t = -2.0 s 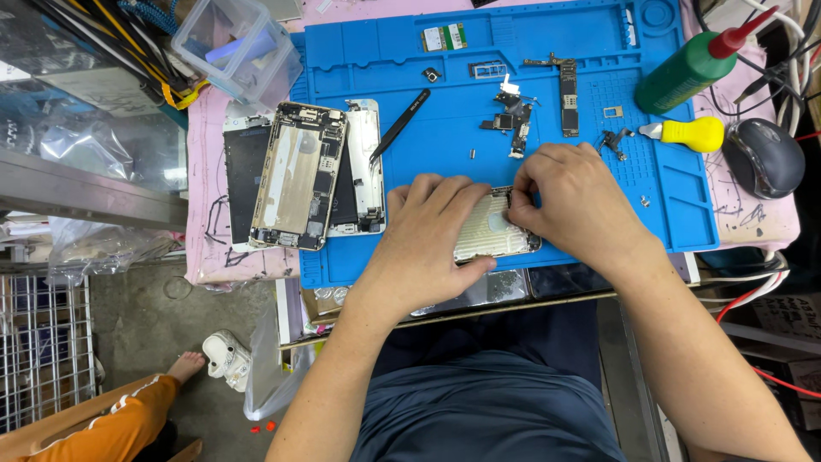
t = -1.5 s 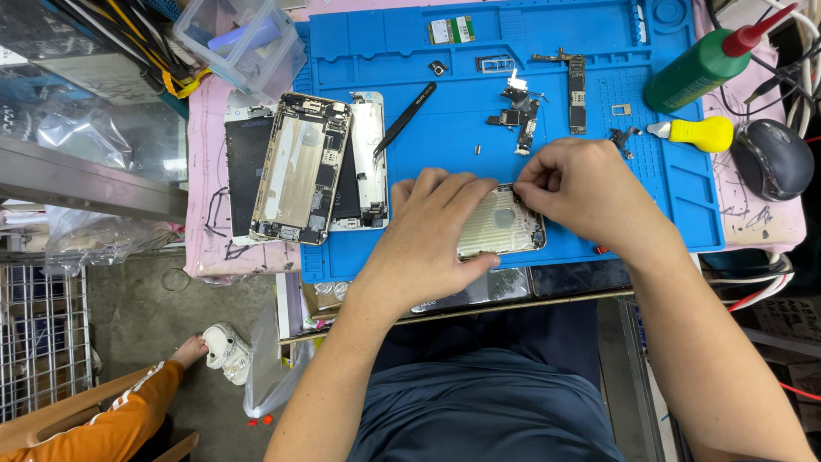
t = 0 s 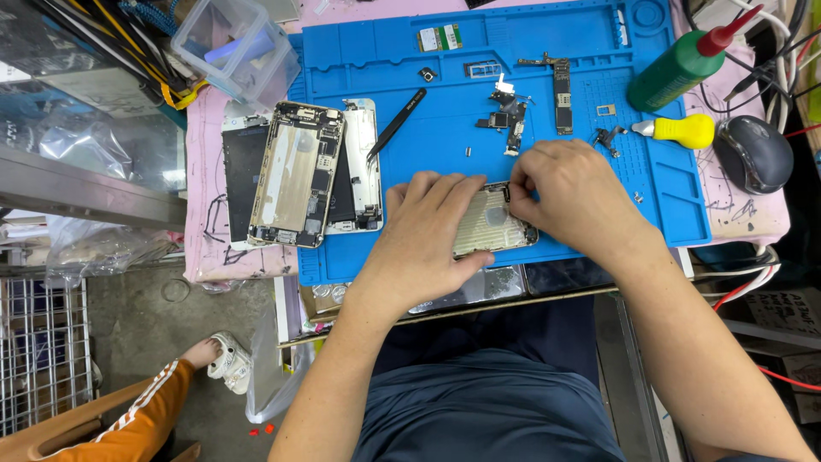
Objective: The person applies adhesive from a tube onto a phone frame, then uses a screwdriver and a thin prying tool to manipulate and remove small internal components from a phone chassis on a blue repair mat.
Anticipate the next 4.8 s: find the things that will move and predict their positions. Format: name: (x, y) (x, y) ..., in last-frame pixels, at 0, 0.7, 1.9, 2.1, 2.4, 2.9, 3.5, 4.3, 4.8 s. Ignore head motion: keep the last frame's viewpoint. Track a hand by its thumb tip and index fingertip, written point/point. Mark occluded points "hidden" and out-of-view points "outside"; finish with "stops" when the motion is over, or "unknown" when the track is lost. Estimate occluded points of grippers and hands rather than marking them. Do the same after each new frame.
empty silver phone chassis: (470, 222) (469, 223) (483, 216) (472, 219) (485, 231) (491, 233) stops
precision screwdriver with red cap: (563, 201) (560, 211) (585, 222) (570, 241) (543, 246) (547, 247) (544, 240) stops
left hand: (490, 265)/(480, 178) (490, 266)/(484, 190) (490, 224)/(488, 169) (483, 278)/(466, 179) (499, 283)/(465, 199) (483, 212)/(474, 206) (485, 209)/(480, 201) stops
right hand: (515, 197)/(526, 190) (513, 191)/(514, 179) (584, 232)/(602, 224) (571, 252)/(586, 244) (541, 251)/(555, 246) (542, 244)/(558, 244) (538, 241)/(552, 240) stops

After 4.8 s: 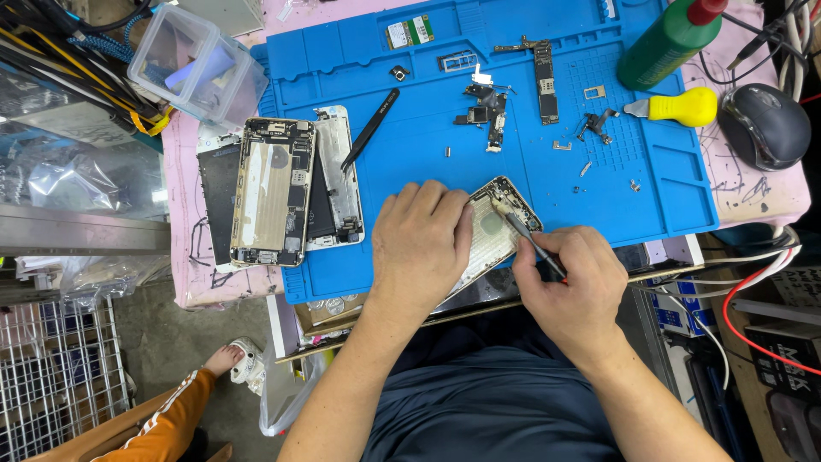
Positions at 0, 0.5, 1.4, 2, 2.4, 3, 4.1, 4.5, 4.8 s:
small black flex cable piece: hidden hidden hidden hidden hidden (489, 191) (478, 201) (473, 213) (470, 214)
left hand: (468, 208)/(462, 205) (468, 208)/(462, 206) (489, 285)/(466, 197) (489, 285)/(467, 194) (490, 284)/(468, 193) (495, 279)/(480, 193) (481, 253)/(471, 203) (470, 254)/(465, 223) (461, 253)/(464, 227)
right hand: (523, 240)/(539, 241) (521, 237)/(538, 240) (523, 232)/(540, 237) (523, 232)/(540, 235) (523, 229)/(540, 234) (522, 230)/(540, 233) (543, 242)/(555, 240) stops

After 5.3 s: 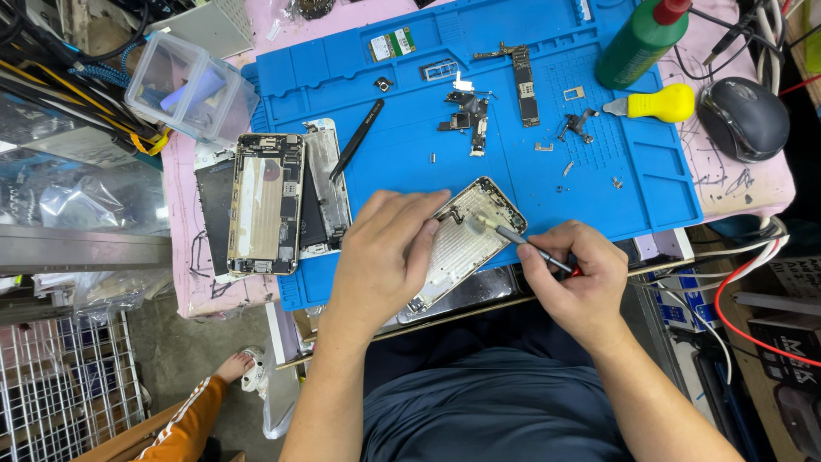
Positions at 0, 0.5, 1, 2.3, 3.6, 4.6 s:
precision screwdriver with red cap: (523, 244) (518, 251) (520, 250) (546, 232) (542, 226) (532, 229)
small black flex cable piece: (452, 214) (462, 229) (465, 227) (453, 213) hidden hidden
left hand: (439, 227)/(447, 200) (463, 231)/(461, 218) (458, 232)/(459, 220) (440, 245)/(443, 231) (458, 215)/(451, 210) (459, 211)/(448, 212)
right hand: (525, 247)/(536, 243) (523, 255)/(536, 251) (523, 256)/(535, 250) (546, 241)/(556, 232) (535, 229)/(544, 221) (523, 228)/(533, 221)

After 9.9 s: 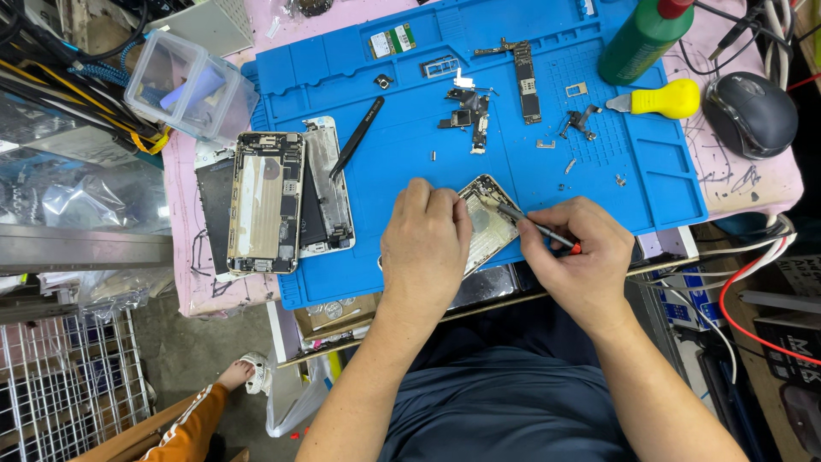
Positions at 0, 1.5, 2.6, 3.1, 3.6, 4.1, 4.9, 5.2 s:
precision screwdriver with red cap: (532, 225) (530, 234) (539, 225) (538, 226) (537, 226) (539, 227) (541, 220) (541, 177)
right hand: (524, 220)/(534, 218) (528, 237)/(539, 230) (532, 224)/(541, 219) (529, 221)/(541, 218) (531, 222)/(541, 219) (529, 223)/(541, 220) (535, 216)/(548, 213) (546, 196)/(552, 178)

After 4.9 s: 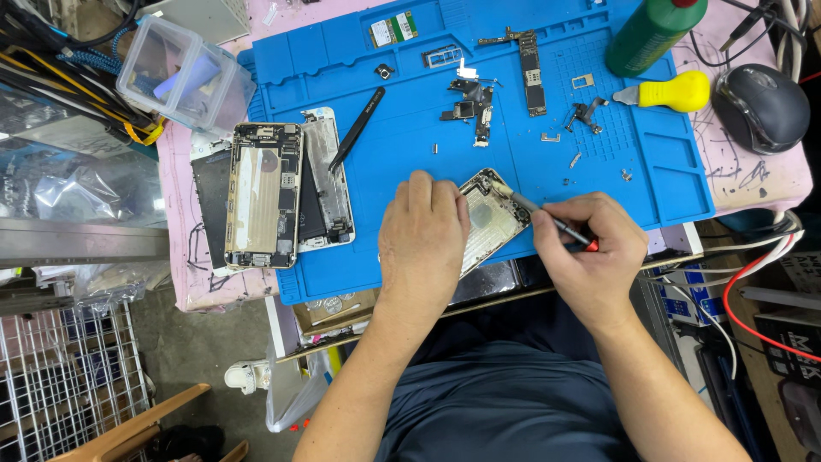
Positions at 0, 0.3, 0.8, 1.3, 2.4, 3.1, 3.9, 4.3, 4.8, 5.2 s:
precision screwdriver with red cap: (545, 216) (546, 171) (492, 141) (482, 139) (480, 137) (477, 145) stops
left hand: (461, 200)/(451, 202) (460, 201)/(449, 204) (453, 207)/(446, 205) (457, 203)/(448, 205) (457, 196)/(445, 197) (455, 195)/(444, 198) (452, 215)/(458, 191) (452, 208)/(451, 194) (464, 190)/(456, 194) (462, 191)/(456, 196)
right hand: (539, 211)/(552, 208) (551, 191)/(557, 173) (494, 188)/(485, 166) (486, 186)/(491, 175) (484, 181)/(480, 162) stops

